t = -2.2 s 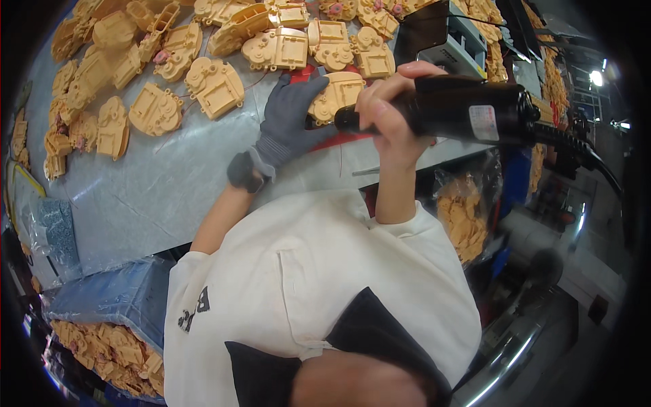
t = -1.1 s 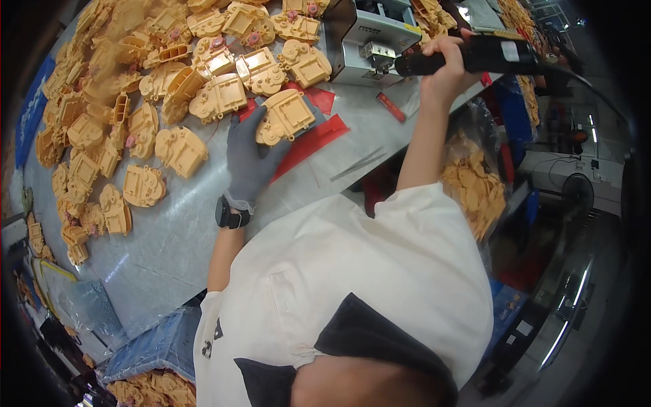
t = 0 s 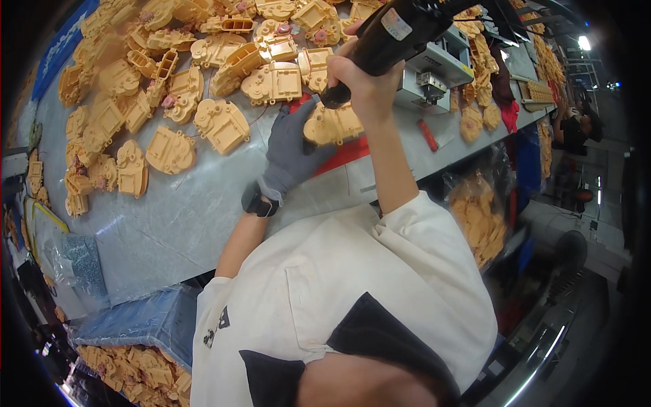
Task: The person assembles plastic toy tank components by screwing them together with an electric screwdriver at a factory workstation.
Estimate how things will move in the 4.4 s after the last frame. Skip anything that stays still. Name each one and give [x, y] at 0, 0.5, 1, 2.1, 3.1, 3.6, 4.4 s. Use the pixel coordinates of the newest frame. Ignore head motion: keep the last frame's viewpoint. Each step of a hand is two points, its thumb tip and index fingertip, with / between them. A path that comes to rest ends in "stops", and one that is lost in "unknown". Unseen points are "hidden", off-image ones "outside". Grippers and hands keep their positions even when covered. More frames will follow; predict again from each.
black electric screwdriver: [387, 41] [385, 50] [502, 152] [490, 147] [486, 177] [485, 175] [498, 169]
tan plastic gearbox housing: [171, 151] [171, 151] [171, 151] [170, 146] [342, 111] [339, 107] [355, 116]
left hand: [330, 148]/[313, 101] [333, 142]/[314, 99] [331, 149]/[286, 90] [203, 142]/[184, 122] [307, 142]/[340, 131] [322, 134]/[332, 94] [368, 107]/[361, 52]
right hand: [333, 61]/[347, 30] [329, 68]/[345, 49] [517, 145]/[529, 126] [496, 137]/[508, 118] [487, 166]/[496, 153] [485, 162]/[494, 148] [499, 154]/[509, 143]

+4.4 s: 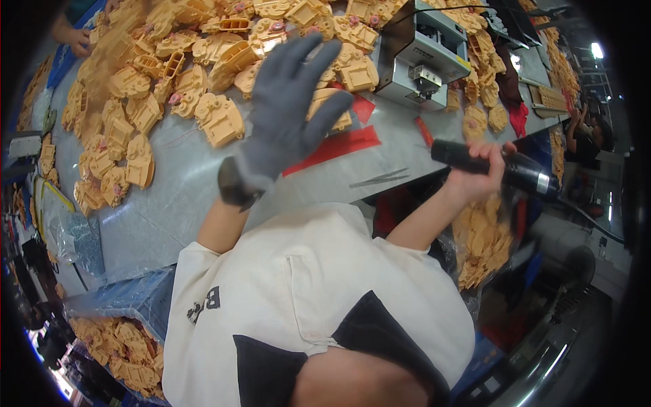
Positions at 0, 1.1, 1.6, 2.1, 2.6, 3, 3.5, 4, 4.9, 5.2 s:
black electric screwdriver: [495, 168] [442, 113] [419, 103] [413, 120] [479, 74] [443, 115] [381, 97] [365, 108] [468, 90] [381, 46]
tan plastic gearbox housing: [330, 108] [327, 115] [323, 112] [330, 121] [322, 116] stops
left hand: [344, 99]/[332, 44] [321, 143]/[307, 101] [321, 139]/[305, 101] [330, 150]/[313, 109] [309, 127]/[298, 100] [324, 143]/[301, 93] [323, 145]/[305, 96] [322, 140]/[311, 98] [322, 141]/[300, 97] [324, 139]/[302, 94]
right hand: [495, 152]/[508, 140] [385, 102]/[412, 67] [366, 99]/[393, 73] [356, 118]/[389, 89] [459, 58]/[476, 54] [386, 109]/[415, 71] [316, 108]/[338, 79] [300, 122]/[321, 92] [426, 80]/[446, 63] [319, 54]/[337, 26]

